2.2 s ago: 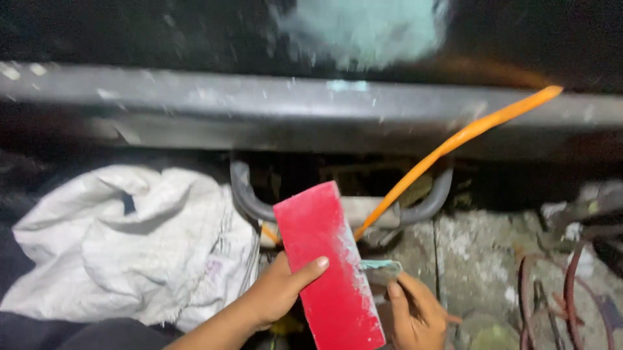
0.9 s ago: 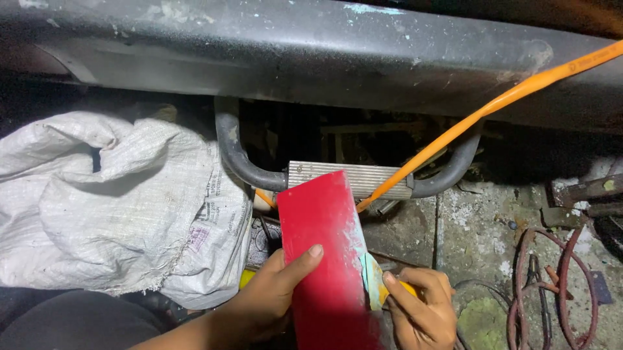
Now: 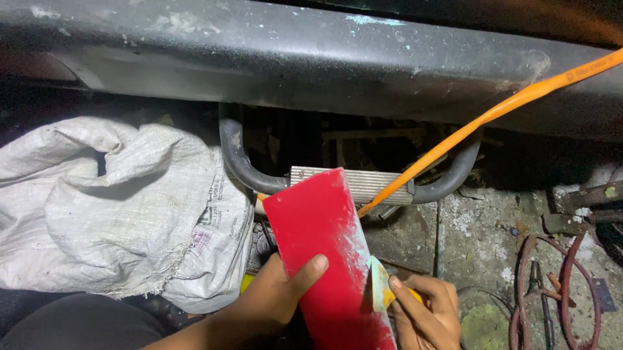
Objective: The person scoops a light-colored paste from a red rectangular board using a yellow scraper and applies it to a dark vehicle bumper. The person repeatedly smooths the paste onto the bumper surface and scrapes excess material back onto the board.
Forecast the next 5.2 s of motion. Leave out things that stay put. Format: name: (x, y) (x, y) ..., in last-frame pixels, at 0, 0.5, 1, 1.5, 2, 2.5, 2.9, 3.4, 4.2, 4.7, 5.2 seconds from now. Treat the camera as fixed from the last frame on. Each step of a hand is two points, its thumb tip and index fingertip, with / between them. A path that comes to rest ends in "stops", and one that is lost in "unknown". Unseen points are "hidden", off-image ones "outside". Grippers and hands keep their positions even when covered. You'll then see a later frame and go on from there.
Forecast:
red rectangular board: (329, 264) (335, 274) (328, 262) (320, 257) (309, 246) (320, 258) (318, 259) (314, 256) (319, 265) (331, 283) (338, 293)
yellow scraper: (391, 291) (389, 304) (397, 275) (372, 294) (362, 290) (364, 279) (374, 284) (362, 279) (359, 281) (363, 286) (368, 292)
left hand: (323, 257)/(339, 252) (330, 263)/(350, 261) (326, 258)/(343, 262) (320, 250)/(336, 260) (301, 236)/(316, 242) (325, 267)/(336, 273) (314, 249)/(330, 257) (323, 265)/(339, 261) (319, 258)/(342, 259) (329, 262)/(354, 271) (335, 272)/(363, 284)
right hand: (397, 300)/(393, 279) (393, 305)/(389, 291) (403, 286)/(405, 270) (381, 301)/(375, 285) (373, 301)/(369, 283) (373, 294)/(370, 272) (386, 295)/(381, 277) (371, 293)/(370, 271) (367, 299)/(364, 276) (375, 301)/(369, 279) (380, 305)/(371, 282)

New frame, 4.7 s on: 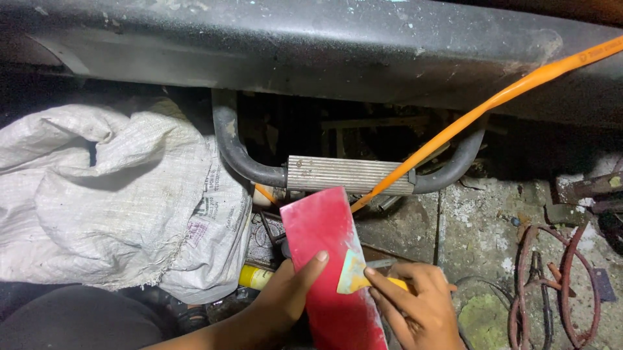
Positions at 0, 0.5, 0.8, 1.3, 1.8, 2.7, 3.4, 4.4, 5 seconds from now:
red rectangular board: (331, 274) (338, 285) (336, 285) (338, 289) (331, 276) (334, 284) (334, 290) (327, 281) (322, 324)
yellow scraper: (364, 277) (369, 284) (374, 285) (366, 280) (378, 279) (357, 284) (367, 278) (364, 282) (350, 308)
left hand: (329, 254)/(355, 263) (335, 263)/(364, 276) (330, 258)/(359, 272) (338, 259)/(361, 278) (320, 238)/(332, 251) (332, 252)/(352, 274) (330, 255)/(351, 263) (322, 239)/(340, 252) (319, 282)/(326, 270)
right hand: (376, 292)/(370, 270) (382, 297)/(373, 274) (393, 300)/(382, 275) (383, 297)/(368, 274) (400, 291)/(383, 272) (380, 293)/(360, 277) (388, 287)/(370, 275) (387, 296)/(369, 280) (371, 319)/(353, 309)

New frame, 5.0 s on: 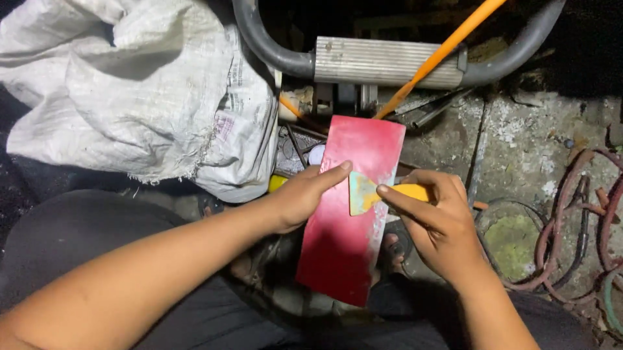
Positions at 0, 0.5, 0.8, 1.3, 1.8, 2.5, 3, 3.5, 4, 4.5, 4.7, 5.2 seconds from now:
red rectangular board: (350, 210) (340, 223) (345, 220) (349, 220) (346, 212) (345, 207) (347, 216) (347, 216) (346, 218) (348, 222) (347, 223) (348, 211)
yellow scraper: (381, 193) (386, 196) (366, 214) (384, 202) (393, 208) (387, 216) (388, 200) (370, 218) (387, 218) (387, 205) (380, 211) (400, 205)
left hand: (350, 166)/(356, 165) (346, 175)/(354, 195) (343, 173)/(353, 195) (349, 175)/(360, 199) (335, 166)/(332, 165) (332, 163)/(330, 163) (339, 170)/(340, 168) (341, 172)/(343, 170) (338, 170)/(330, 175) (345, 176)/(343, 174) (345, 177)/(364, 183) (342, 174)/(349, 171)
right hand: (401, 204)/(384, 192) (411, 210)/(397, 189) (382, 222)/(368, 209) (402, 211)/(385, 198) (413, 220)/(398, 204) (409, 226)/(391, 215) (411, 212)/(391, 198) (394, 231)/(374, 218) (415, 226)/(392, 218) (408, 216)/(392, 205) (400, 226)/(384, 207) (423, 211)/(415, 192)

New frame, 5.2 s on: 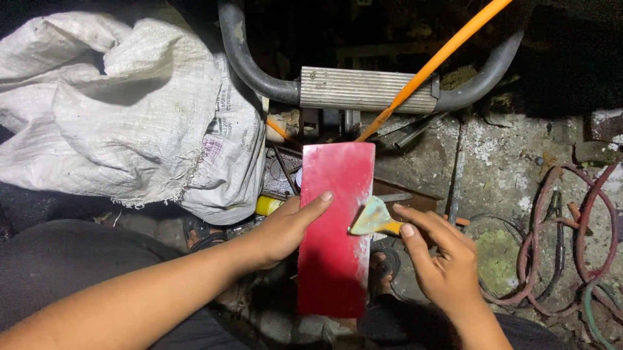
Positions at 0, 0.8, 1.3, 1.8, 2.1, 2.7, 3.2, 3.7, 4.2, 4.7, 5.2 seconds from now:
red rectangular board: (335, 229) (333, 225) (335, 227) (334, 222) (334, 218) (336, 226) (337, 226) (333, 226) (331, 224) (328, 222) (310, 178)
yellow scraper: (384, 223) (365, 225) (343, 238) (366, 225) (349, 235) (370, 208) (348, 220) (360, 232) (369, 214) (370, 221) (388, 186)
left hand: (328, 194)/(335, 191) (326, 188)/(345, 192) (328, 190)/(334, 189) (323, 182)/(344, 198) (325, 184)/(326, 218) (327, 186)/(347, 212) (329, 188)/(344, 219) (324, 185)/(344, 197) (321, 183)/(339, 185) (318, 186)/(302, 218) (306, 163)/(321, 159)
right hand: (406, 228)/(397, 210) (381, 241)/(371, 219) (357, 254)/(345, 234) (383, 244)/(376, 221) (364, 253)/(353, 231) (387, 224)/(381, 203) (360, 242)/(355, 217) (374, 249)/(363, 229) (386, 226)/(377, 207) (387, 234)/(374, 215) (400, 212)/(403, 183)

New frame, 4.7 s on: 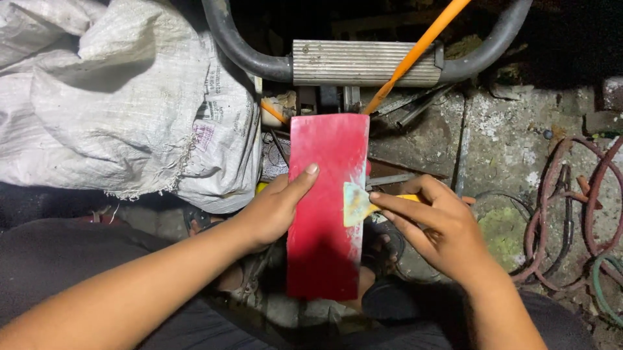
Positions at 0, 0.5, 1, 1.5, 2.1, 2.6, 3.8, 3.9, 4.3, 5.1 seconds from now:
red rectangular board: (327, 206) (305, 160) (308, 179) (307, 152) (314, 147) (309, 151) (295, 159) (293, 164) (304, 212) (322, 278)
yellow scraper: (372, 203) (390, 165) (337, 196) hidden hidden (296, 179) (305, 175) (307, 178) (323, 227) (344, 304)
small chip of pale paste: hidden hidden hidden hidden hidden hidden hidden hidden (374, 185) (327, 243)
left hand: (315, 168)/(300, 203) (300, 144)/(317, 139) (321, 173)/(316, 172) (293, 177)/(296, 165) (297, 169)/(302, 160) (294, 171)/(295, 161) (297, 174)/(294, 170) (299, 165)/(294, 164) (317, 204)/(315, 196) (329, 273)/(336, 264)
right hand: (390, 216)/(375, 196) (404, 193)/(405, 162) (342, 219)/(341, 196) (356, 220)/(357, 215) (343, 225)/(351, 228) (338, 211)/(343, 215) (345, 209)/(348, 213) (341, 212)/(346, 215) (381, 197)/(380, 186) (356, 260)/(333, 233)

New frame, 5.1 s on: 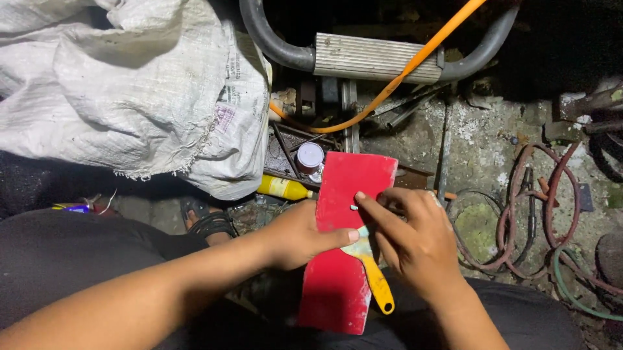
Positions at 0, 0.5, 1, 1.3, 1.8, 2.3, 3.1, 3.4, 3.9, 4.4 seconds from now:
red rectangular board: (347, 241) (342, 199) (353, 183) (349, 190) (347, 196) (349, 193) (347, 190) (348, 192) (345, 186) (346, 192)
yellow scraper: (368, 262) (367, 208) (379, 164) (367, 187) (375, 183) (355, 204) (352, 198) (368, 184) (356, 205) (370, 194)
small chip of pale paste: (354, 207) (341, 171) hidden hidden hidden hidden hidden hidden hidden hidden
left hand: (355, 235)/(358, 229) (346, 189)/(353, 185) (356, 163)/(358, 188) (338, 147)/(356, 162) (339, 156)/(358, 170) (345, 155)/(356, 179) (344, 154)/(353, 179) (346, 154)/(359, 177) (337, 146)/(348, 175) (340, 149)/(358, 169)
right hand: (379, 222)/(362, 195) (369, 224)/(376, 220) (392, 186)/(390, 165) (384, 209)/(374, 187) (390, 200)/(381, 179) (376, 215)/(360, 203) (369, 212)/(357, 195) (379, 201)/(373, 183) (371, 218)/(359, 202) (388, 207)/(377, 190)

